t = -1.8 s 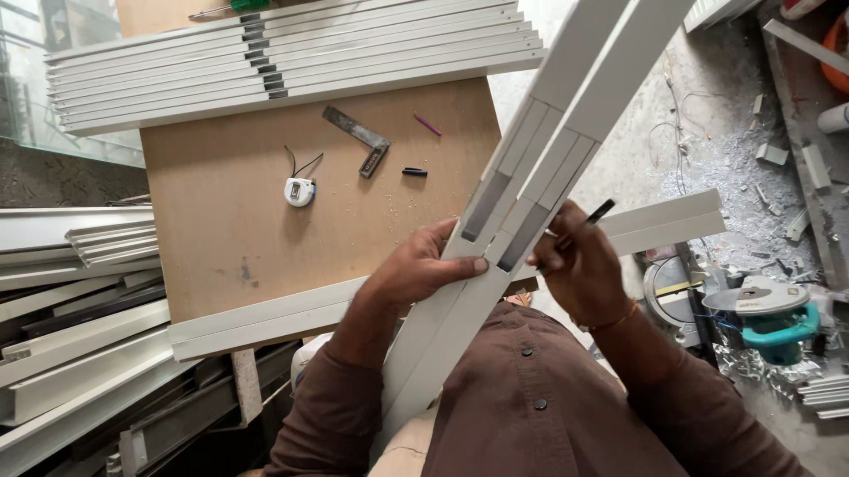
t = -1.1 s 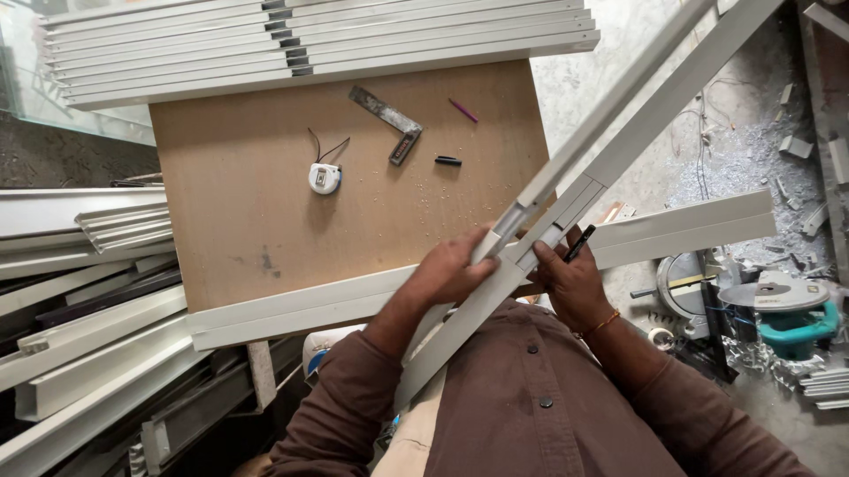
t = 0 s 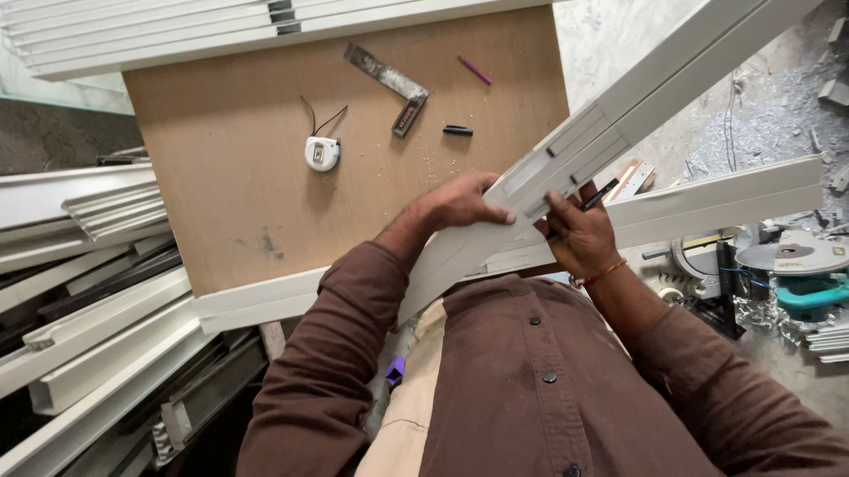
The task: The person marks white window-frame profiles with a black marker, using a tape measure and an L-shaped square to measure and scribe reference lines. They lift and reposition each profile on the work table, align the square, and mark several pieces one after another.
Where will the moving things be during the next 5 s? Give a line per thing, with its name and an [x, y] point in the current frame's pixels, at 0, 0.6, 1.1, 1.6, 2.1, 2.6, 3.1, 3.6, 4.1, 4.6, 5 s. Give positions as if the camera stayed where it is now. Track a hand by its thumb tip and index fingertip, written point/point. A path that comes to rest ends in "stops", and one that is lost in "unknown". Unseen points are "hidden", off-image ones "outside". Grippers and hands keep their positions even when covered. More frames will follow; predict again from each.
pair of white slotted window-frame profiles: [564, 162] [548, 246] [540, 260] [536, 255] [534, 253] [537, 245] [546, 260] stops
pair of white slotted window-frame profiles: [325, 23] [325, 23] [325, 23] [325, 23] [325, 23] [325, 23] outside [363, 102] [445, 173] [458, 162] [455, 165]
black marker: [597, 197] hidden hidden hidden [749, 238] outside hidden hidden hidden outside [789, 36]
left hand: [514, 220]/[517, 200] [476, 271]/[481, 254] [474, 294]/[479, 251] [447, 303]/[455, 249] [441, 284]/[453, 240] [435, 262]/[445, 200] [447, 172]/[405, 130] [216, 70]/[267, 45] [321, 154]/[330, 159] [361, 149]/[368, 150] [381, 181]/[387, 201]
right hand: [554, 195]/[563, 169] [743, 190]/[735, 194] [719, 201]/[726, 199] [721, 210]/[727, 209] [703, 213]/[718, 239] outside outside [840, 106]/[775, 131] [809, 104]/[790, 167] outside/[793, 39] [778, 44]/[808, 9]

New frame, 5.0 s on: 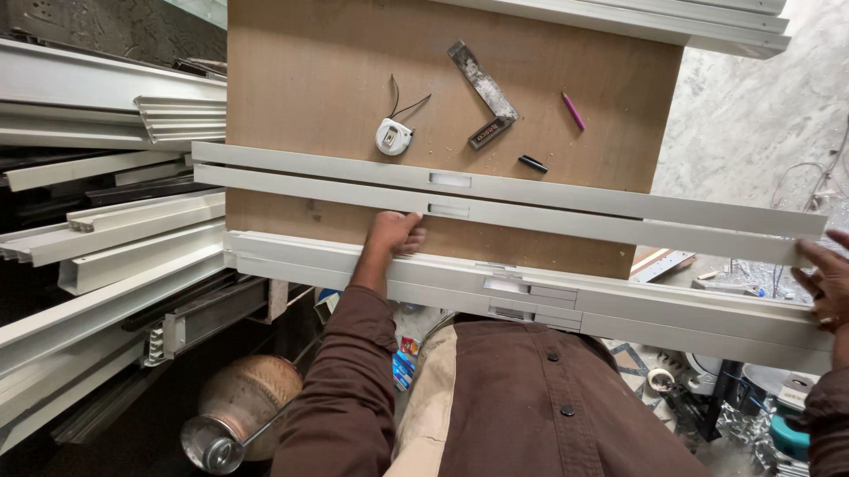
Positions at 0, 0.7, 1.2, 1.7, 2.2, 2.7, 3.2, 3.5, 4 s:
black marker: [793, 223] [690, 217] [663, 218] [667, 217] [550, 249] [718, 225] [706, 221] [699, 219] [580, 214]
white tape measure: [393, 136] [393, 136] [393, 136] [396, 136] [486, 232] [378, 200] [391, 186] [394, 186] [400, 191]
left hand: [430, 206]/[428, 221] [431, 214]/[438, 161] [426, 215]/[430, 161] [402, 159]/[387, 113] [468, 244]/[459, 205] [370, 213]/[373, 200] [397, 195]/[395, 187] stops
right hand: [785, 224]/[821, 203] [650, 243]/[682, 179] [634, 231]/[654, 202] [629, 230]/[657, 198] [523, 255]/[514, 240] [643, 249]/[643, 248] [716, 240]/[735, 236] [650, 212]/[675, 201] [560, 210]/[567, 200]

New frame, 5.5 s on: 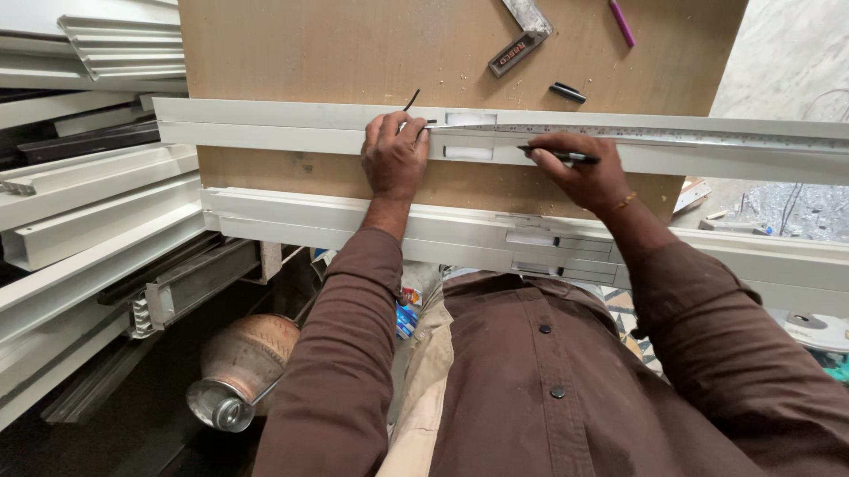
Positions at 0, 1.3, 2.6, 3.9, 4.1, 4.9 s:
black marker: [560, 155] [589, 144] [640, 203] [615, 141] [610, 144] outside
white tape measure: [405, 131] [408, 131] [391, 93] [408, 48] stops
L-shaped metal try square: [527, 24] [527, 24] [527, 24] [545, 138] [544, 137] [540, 124]
left hand: [426, 131]/[424, 120] [427, 133]/[425, 122] [429, 109]/[404, 74] [507, 184]/[516, 174] [508, 178]/[533, 157] [493, 184]/[538, 135]
right hand: [536, 153]/[533, 142] [565, 141]/[565, 132] [615, 198]/[614, 178] [595, 176]/[602, 124] [590, 177]/[596, 127] outside

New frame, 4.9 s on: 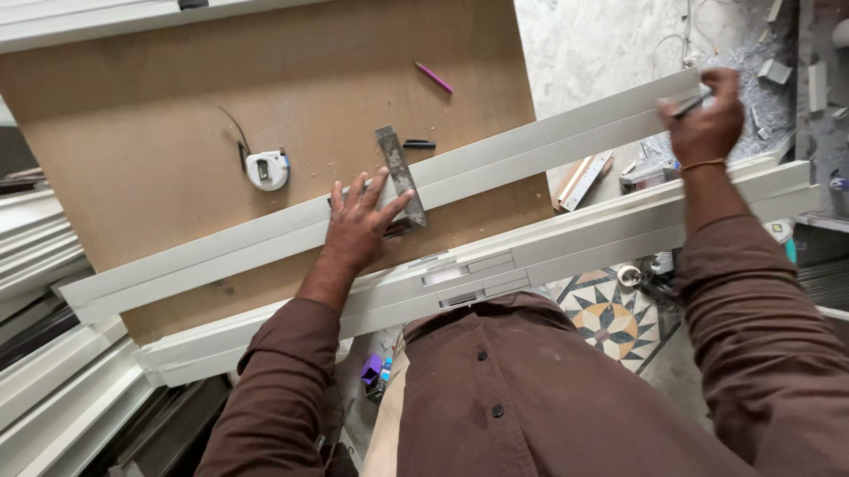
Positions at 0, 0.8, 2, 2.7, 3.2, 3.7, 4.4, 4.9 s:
pair of white slotted window-frame profiles: [414, 189] [410, 187] [409, 188] [409, 188] [409, 188] [409, 188] [411, 183] [422, 265]
black marker: [691, 105] [497, 172] [461, 171] [450, 187] [459, 215] [483, 200] [475, 142] [514, 247]
L-shaped metal try square: [402, 188] [408, 183] [414, 181] [416, 179] [416, 178] [417, 178] [351, 128] [351, 128]
left hand: [399, 242]/[413, 191] [400, 226]/[420, 188] [407, 238]/[422, 186] [409, 237]/[421, 185] [407, 237]/[421, 185] [408, 236]/[412, 190] [338, 126]/[300, 109] [307, 291]/[335, 261]
right hand: [656, 98]/[699, 64] [494, 207]/[483, 166] [443, 169]/[438, 163] [441, 191]/[435, 177] [452, 219]/[444, 205] [468, 202]/[462, 190] [484, 190]/[459, 142] [510, 307]/[496, 246]

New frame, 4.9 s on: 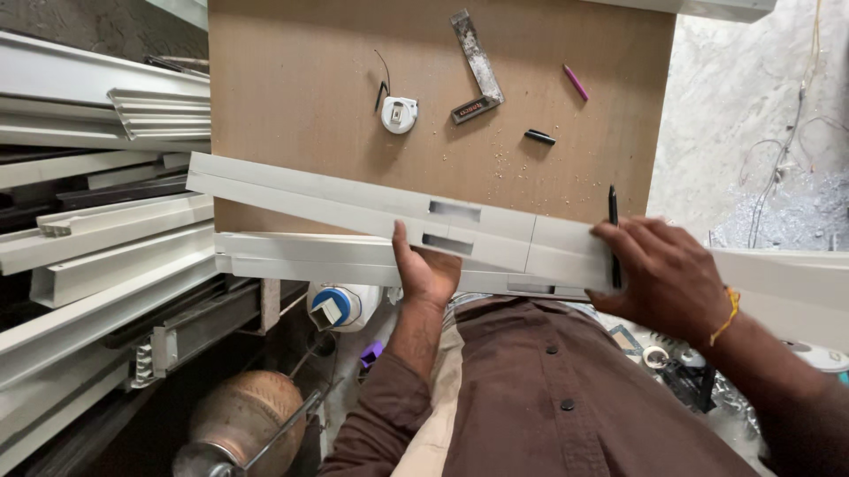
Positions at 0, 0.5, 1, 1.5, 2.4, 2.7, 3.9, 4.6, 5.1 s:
pair of white slotted window-frame profiles: [504, 238] [550, 302] [728, 391] [756, 420] [737, 403] [735, 399] [722, 386] stops
black marker: [614, 236] [692, 361] outside outside outside outside outside outside outside
left hand: [398, 224]/[424, 211] [407, 255]/[446, 194] [677, 324]/[731, 258] [729, 337]/[788, 277] [704, 320]/[756, 261] [706, 319]/[754, 257] [700, 312]/[743, 253] [694, 305]/[742, 249] [692, 305]/[741, 250]
right hand: [588, 292]/[598, 230] [633, 399]/[675, 349] outside outside outside outside outside/[840, 436] outside/[842, 413] outside

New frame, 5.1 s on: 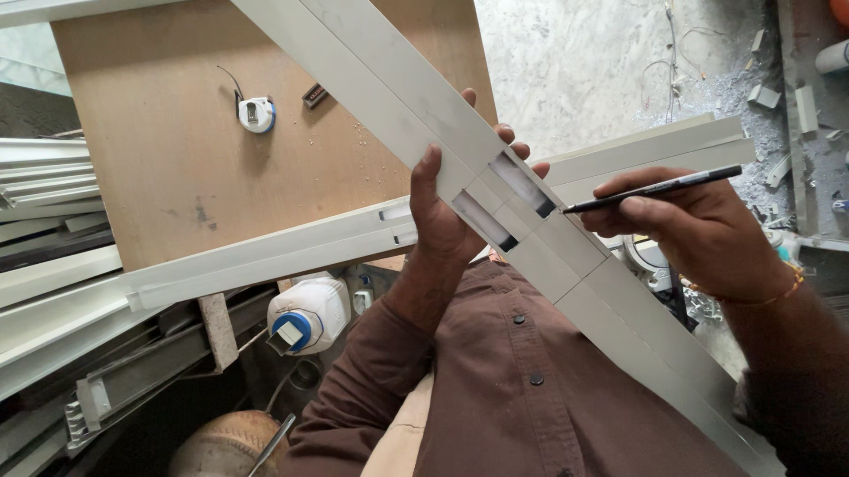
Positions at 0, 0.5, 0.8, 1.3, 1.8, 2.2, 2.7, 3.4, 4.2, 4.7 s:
pair of white slotted window-frame profiles: [540, 238] [539, 239] [540, 238] [538, 240] [537, 238] [536, 234] [534, 235] [644, 138] [828, 157] outside
black marker: [653, 189] [633, 181] [628, 184] [621, 186] [632, 192] [650, 216] [667, 225] [700, 221] hidden hidden
left hand: [430, 150]/[472, 93] [430, 150]/[472, 95] [432, 149]/[474, 94] [430, 151]/[470, 96] [428, 148]/[468, 95] [428, 147]/[466, 94] [429, 146]/[466, 96] [493, 94]/[518, 34] [716, 408]/[755, 348] outside
right hand: [631, 204]/[604, 197] [617, 193]/[599, 194] [608, 198]/[596, 196] [601, 201]/[592, 197] [610, 210]/[602, 206] [631, 236]/[621, 229] [665, 240]/[651, 234] [723, 229]/[677, 187] outside outside

